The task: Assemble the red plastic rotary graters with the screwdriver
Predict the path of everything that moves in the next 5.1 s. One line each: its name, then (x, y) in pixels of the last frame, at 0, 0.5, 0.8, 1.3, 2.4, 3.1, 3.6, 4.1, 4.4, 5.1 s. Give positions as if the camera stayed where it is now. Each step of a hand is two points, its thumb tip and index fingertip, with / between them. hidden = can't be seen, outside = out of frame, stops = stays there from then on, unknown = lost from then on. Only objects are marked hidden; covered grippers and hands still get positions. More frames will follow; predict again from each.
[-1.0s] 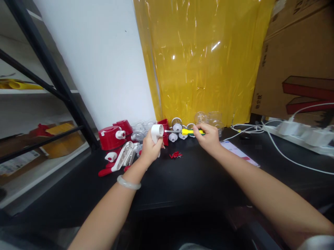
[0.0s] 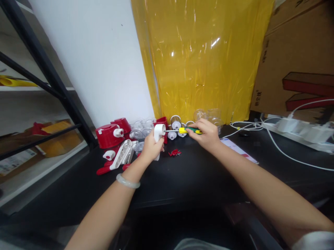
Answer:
white crank handle with red grip: (158, 142) (157, 143) (157, 145) (158, 150) (166, 155) stops
left hand: (163, 139)/(162, 135) (162, 141)/(162, 136) (163, 142)/(163, 138) (164, 143)/(163, 142) (172, 133)/(172, 143) (170, 134)/(171, 143) (169, 133)/(171, 141) stops

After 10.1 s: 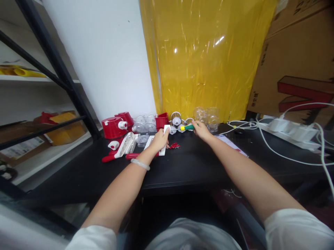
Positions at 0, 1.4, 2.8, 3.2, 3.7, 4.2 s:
right hand: (189, 120)/(193, 127) (190, 120)/(191, 123) stops

